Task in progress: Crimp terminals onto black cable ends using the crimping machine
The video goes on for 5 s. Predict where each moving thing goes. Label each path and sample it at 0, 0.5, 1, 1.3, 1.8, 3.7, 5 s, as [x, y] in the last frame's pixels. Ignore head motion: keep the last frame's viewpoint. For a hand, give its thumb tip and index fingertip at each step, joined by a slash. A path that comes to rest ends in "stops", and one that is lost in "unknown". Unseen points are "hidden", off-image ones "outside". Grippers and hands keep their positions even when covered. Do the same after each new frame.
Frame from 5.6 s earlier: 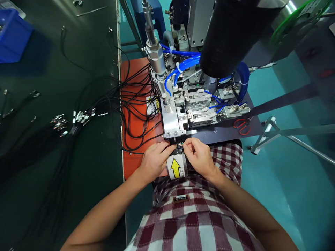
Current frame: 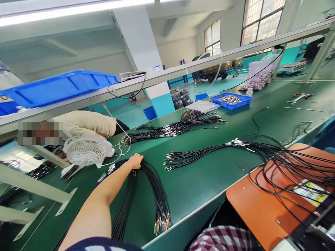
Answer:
bundle of black cables with stripped ends: [131, 167] [128, 147] [174, 126] [207, 157] [214, 164] [245, 149] [252, 146]
bundle of black cables with crimped ends: [237, 143] [237, 143] [237, 143] [237, 143] [239, 137] [242, 137] [242, 137]
left hand: [145, 163]/[145, 159] [138, 149]/[137, 146] [194, 133]/[189, 134] [221, 158]/[226, 153] [216, 140]/[216, 136] unknown

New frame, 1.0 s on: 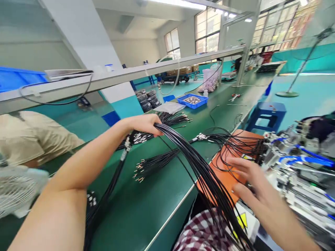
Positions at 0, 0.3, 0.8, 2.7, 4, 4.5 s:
bundle of black cables with stripped ends: [139, 131] [174, 156] [180, 161] [204, 141] [208, 138] [202, 136]
left hand: [159, 136]/[155, 137] [188, 154]/[192, 148] [184, 138]/[184, 134] unknown
right hand: [226, 182]/[222, 167] [219, 191]/[225, 200] [242, 207]/[244, 218] [209, 199]/[213, 200] [206, 210]/[209, 206] [203, 217]/[210, 197]

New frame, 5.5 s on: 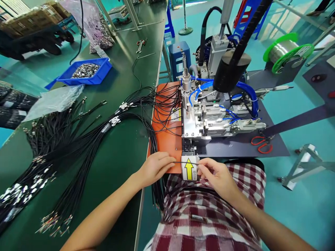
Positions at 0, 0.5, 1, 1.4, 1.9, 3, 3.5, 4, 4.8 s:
left hand: [173, 165]/[177, 163] [158, 150]/[152, 144] [159, 153]/[154, 146] [165, 152]/[160, 145] [140, 154]/[142, 145] [178, 169]/[181, 165] [198, 166]/[202, 163] [195, 160]/[198, 160] [193, 158]/[198, 153]
right hand: [199, 165]/[196, 169] [188, 203]/[187, 204] [163, 183]/[161, 183] [160, 184]/[167, 191] [178, 166]/[177, 177] [197, 170]/[190, 171] [202, 160]/[201, 167] [199, 156]/[199, 159] [200, 153]/[200, 157]

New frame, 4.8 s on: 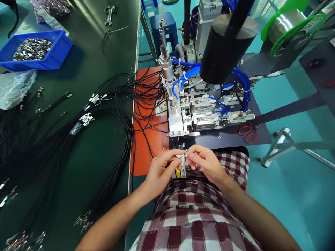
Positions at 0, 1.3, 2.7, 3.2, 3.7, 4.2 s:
left hand: [180, 160]/[186, 153] [183, 159]/[181, 159] [182, 159]/[181, 155] [173, 150]/[182, 146] stops
right hand: [188, 154]/[188, 157] [182, 163]/[184, 168] [187, 153]/[190, 158] [186, 144]/[188, 147] stops

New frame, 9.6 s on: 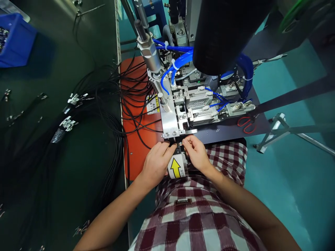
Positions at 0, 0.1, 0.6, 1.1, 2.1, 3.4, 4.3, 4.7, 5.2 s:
single black cable: hidden hidden hidden hidden hidden [127, 146] [132, 138] [135, 140] [136, 142]
left hand: [171, 154]/[177, 145] [171, 153]/[176, 145] [169, 152]/[178, 145] [169, 154]/[180, 143] [156, 163]/[161, 149] [132, 200]/[130, 202] [179, 166]/[185, 157] [182, 162]/[184, 151] [182, 162]/[184, 151]
right hand: [183, 139]/[185, 146] [183, 140]/[185, 146] [183, 139]/[184, 146] [183, 137]/[185, 145] [182, 138]/[185, 145] [205, 152]/[206, 160] [186, 162]/[186, 159] [195, 152]/[192, 156] [186, 160]/[186, 162]

